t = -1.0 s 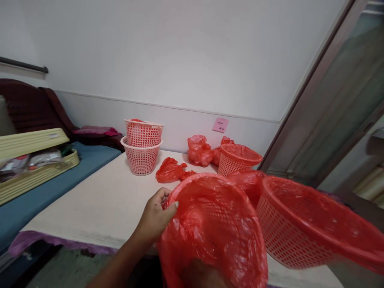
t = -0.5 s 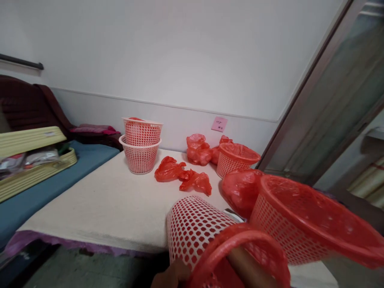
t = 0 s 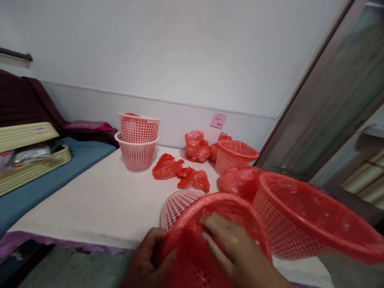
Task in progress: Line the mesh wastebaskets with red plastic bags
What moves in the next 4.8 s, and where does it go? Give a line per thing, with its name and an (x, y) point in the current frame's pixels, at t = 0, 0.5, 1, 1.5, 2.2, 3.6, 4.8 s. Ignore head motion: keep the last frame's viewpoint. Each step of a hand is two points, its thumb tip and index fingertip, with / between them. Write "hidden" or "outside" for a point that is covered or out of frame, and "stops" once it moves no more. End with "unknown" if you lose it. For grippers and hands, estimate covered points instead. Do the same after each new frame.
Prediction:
pink mesh wastebasket: (204, 236) (208, 242) (204, 247) (203, 246) (197, 243) (199, 230) (177, 202)
red plastic liner bag: (210, 244) (213, 250) (207, 253) (206, 254) (199, 248) (200, 227) (177, 190)
right hand: (205, 231)/(197, 226) (233, 208)/(225, 202) (226, 210)/(218, 202) (224, 211)/(215, 202) (221, 208)/(216, 207) (222, 191)/(223, 190) (215, 189)/(214, 185)

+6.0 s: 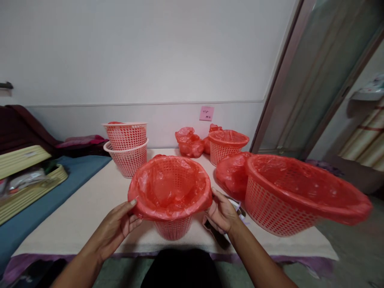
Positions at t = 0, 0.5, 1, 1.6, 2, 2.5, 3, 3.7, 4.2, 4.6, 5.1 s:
left hand: (138, 204)/(141, 201) (139, 202)/(141, 202) (138, 202)/(141, 202) (167, 225)/(165, 217) (170, 230)/(167, 216) (169, 227)/(172, 215) (170, 232)/(173, 223) (172, 228)/(172, 229) (170, 225)/(173, 229) (176, 232)/(179, 235) (176, 228)/(180, 231)
right hand: (209, 189)/(208, 187) (212, 196)/(211, 194) (207, 202)/(207, 205) (203, 206)/(204, 213) (192, 225)/(191, 230) (185, 232)/(178, 227) (182, 233)/(176, 231) (182, 238)/(180, 248) (193, 218)/(193, 228) (184, 219)/(185, 228) (189, 214)/(187, 227)

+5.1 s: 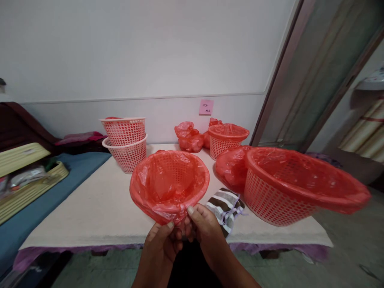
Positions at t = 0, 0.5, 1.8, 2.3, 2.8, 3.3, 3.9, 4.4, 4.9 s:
left hand: (176, 220)/(180, 223) (172, 222)/(170, 221) (172, 224)/(168, 220) (169, 224)/(166, 220) (174, 220)/(172, 219) (178, 222)/(176, 222) (171, 222)/(167, 220) (175, 223)/(172, 219) (162, 219)/(161, 218)
right hand: (189, 206)/(187, 219) (193, 212)/(191, 220) (199, 200)/(202, 204) (200, 207)/(202, 208) (196, 217)/(194, 216) (196, 212)/(192, 225) (194, 214)/(193, 207) (194, 204)/(191, 201) (203, 198)/(205, 194)

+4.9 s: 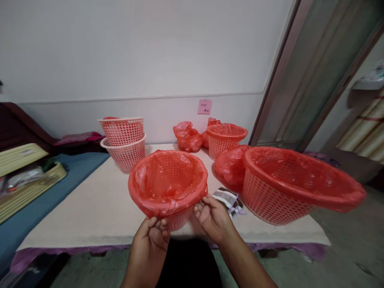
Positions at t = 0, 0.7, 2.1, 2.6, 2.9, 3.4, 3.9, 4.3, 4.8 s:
pink mesh wastebasket: (169, 193) (167, 193) hidden (184, 217) (169, 208) (149, 197) (163, 195) (164, 194) (160, 195)
red plastic liner bag: (168, 182) (167, 181) hidden (197, 212) (174, 199) (147, 184) (159, 178) (157, 179) (154, 181)
left hand: (159, 218)/(158, 217) (147, 211)/(145, 212) unknown
right hand: (201, 198)/(203, 194) (204, 190)/(203, 191) unknown

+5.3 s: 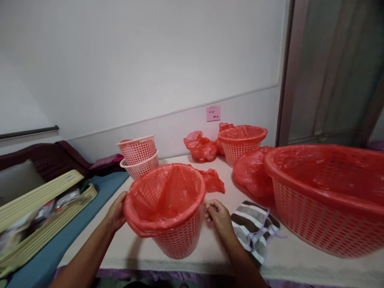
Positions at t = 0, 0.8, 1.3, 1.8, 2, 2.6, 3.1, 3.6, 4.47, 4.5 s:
pink mesh wastebasket: (169, 212) (168, 214) (168, 212) (165, 213) (164, 214) (161, 214) (162, 211) (167, 212) stops
red plastic liner bag: (165, 198) (165, 201) (163, 203) (160, 200) (158, 200) (155, 200) (156, 196) (162, 204) stops
left hand: (134, 195)/(134, 195) (150, 233)/(147, 228) (156, 242)/(149, 231) (153, 231)/(146, 225) (151, 231)/(143, 225) (148, 241)/(146, 223) (148, 229)/(151, 226) (137, 242)/(141, 237) (143, 245)/(149, 231) (141, 247)/(148, 229)
right hand: (206, 204)/(207, 208) (201, 205)/(202, 205) (201, 206)/(201, 205) (196, 212)/(197, 216) (194, 214)/(194, 218) (192, 214)/(193, 217) (196, 209)/(195, 210) (202, 205)/(201, 207) (196, 190)/(206, 181) (196, 190)/(206, 181)

